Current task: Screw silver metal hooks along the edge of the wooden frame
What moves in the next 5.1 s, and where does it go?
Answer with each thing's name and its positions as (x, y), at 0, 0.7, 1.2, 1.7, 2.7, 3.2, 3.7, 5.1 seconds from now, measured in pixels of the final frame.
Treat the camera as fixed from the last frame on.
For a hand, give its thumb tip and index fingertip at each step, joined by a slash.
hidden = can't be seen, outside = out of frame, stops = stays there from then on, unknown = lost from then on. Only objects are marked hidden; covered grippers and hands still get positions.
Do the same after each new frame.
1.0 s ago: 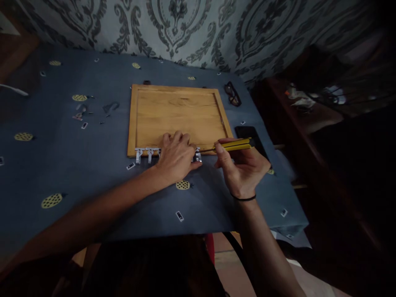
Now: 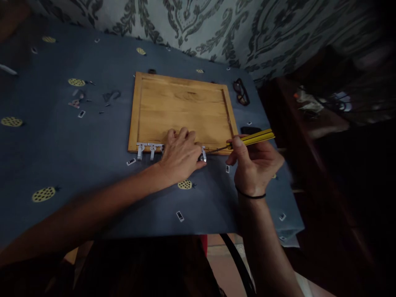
yellow and black screwdriver: (243, 142) (246, 142) (252, 143) (259, 142) (257, 141) (256, 145) (253, 145) (240, 140)
right hand: (233, 137)/(231, 140) (237, 135)/(237, 139) (247, 134)/(242, 142) (257, 132)/(247, 138) (254, 135)/(246, 137) (244, 141)/(242, 142) (239, 140)/(239, 141) (236, 135)/(234, 134)

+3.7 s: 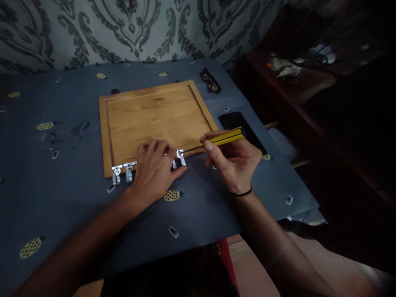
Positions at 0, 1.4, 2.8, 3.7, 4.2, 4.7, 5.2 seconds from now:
yellow and black screwdriver: (215, 142) (194, 143) (198, 144) (199, 142) (206, 142) (201, 143) (205, 141)
right hand: (198, 142)/(203, 140) (183, 142)/(192, 136) (193, 139)/(200, 137) (200, 137)/(198, 128) (211, 135)/(208, 130) (203, 134)/(203, 132) (209, 133)/(207, 131)

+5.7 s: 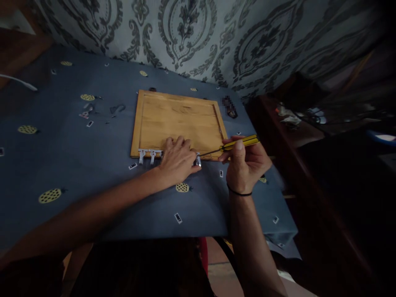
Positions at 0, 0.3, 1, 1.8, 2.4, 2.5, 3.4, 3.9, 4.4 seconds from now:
yellow and black screwdriver: (231, 146) (223, 146) (230, 146) (221, 140) (225, 142) (227, 144) (227, 144) (229, 147) (229, 144)
right hand: (238, 139)/(231, 139) (230, 143)/(222, 136) (239, 139)/(231, 138) (219, 138)/(216, 132) (224, 140)/(219, 138) (224, 142)/(224, 144) (228, 144)/(224, 137) (225, 145)/(227, 147) (228, 142)/(225, 139)

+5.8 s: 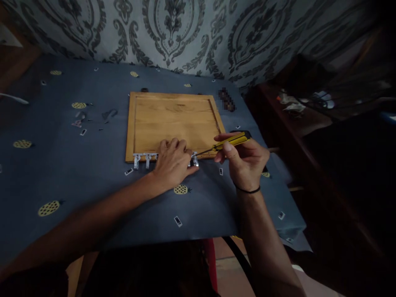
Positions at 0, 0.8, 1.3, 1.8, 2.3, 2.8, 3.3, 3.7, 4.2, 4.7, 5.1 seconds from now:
yellow and black screwdriver: (225, 143) (230, 146) (230, 145) (226, 146) (223, 144) (223, 146) (226, 144) (224, 144) (219, 140) (215, 141) (215, 140)
right hand: (222, 143)/(218, 139) (229, 142)/(227, 145) (231, 140)/(227, 143) (224, 142)/(222, 144) (221, 142)/(219, 139) (218, 143)/(225, 148) (224, 139)/(224, 144) (220, 141)/(220, 141) (217, 140)/(215, 128) (204, 141)/(216, 139) (209, 139)/(210, 136)

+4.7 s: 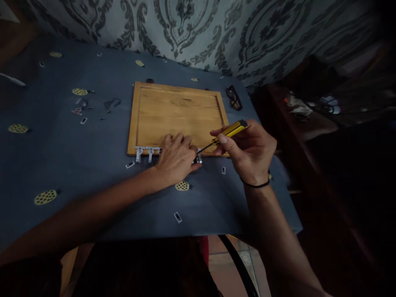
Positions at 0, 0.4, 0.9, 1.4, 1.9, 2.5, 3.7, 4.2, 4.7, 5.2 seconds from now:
yellow and black screwdriver: (225, 137) (224, 136) (224, 137) (227, 138) (239, 141) (236, 140) (239, 140) stops
left hand: (198, 163)/(191, 153) (198, 163)/(191, 152) (198, 163)/(191, 153) (199, 163)/(191, 153) (197, 163)/(190, 153) (198, 162)/(190, 152) (190, 164)/(191, 148) (189, 163)/(188, 150) (194, 165)/(191, 148) (198, 164)/(193, 149)
right hand: (214, 137)/(225, 136) (219, 135)/(219, 132) (208, 138)/(228, 138) (211, 139)/(222, 138) (240, 132)/(238, 139) (229, 134)/(230, 141) (232, 136)/(230, 141) stops

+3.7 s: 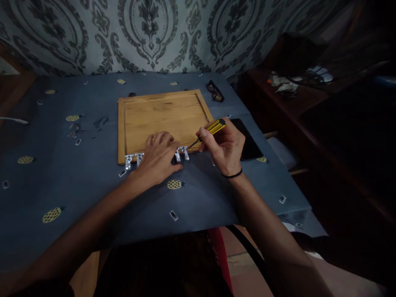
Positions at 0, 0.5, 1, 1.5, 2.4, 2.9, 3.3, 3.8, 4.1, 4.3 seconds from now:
yellow and black screwdriver: (208, 132) (208, 133) (209, 133) (209, 133) (207, 134) (211, 131) (209, 133) (203, 132) (200, 131) (198, 129)
left hand: (180, 163)/(179, 148) (179, 162)/(176, 150) (184, 163)/(179, 148) (187, 161)/(181, 148) stops
right hand: (197, 129)/(204, 134) (200, 129)/(204, 134) (199, 129)/(204, 134) (199, 128)/(204, 134) (198, 128)/(204, 135) (207, 124)/(212, 130) (203, 126)/(208, 132) (194, 127)/(202, 133) (189, 128)/(196, 127) (189, 130)/(192, 128)

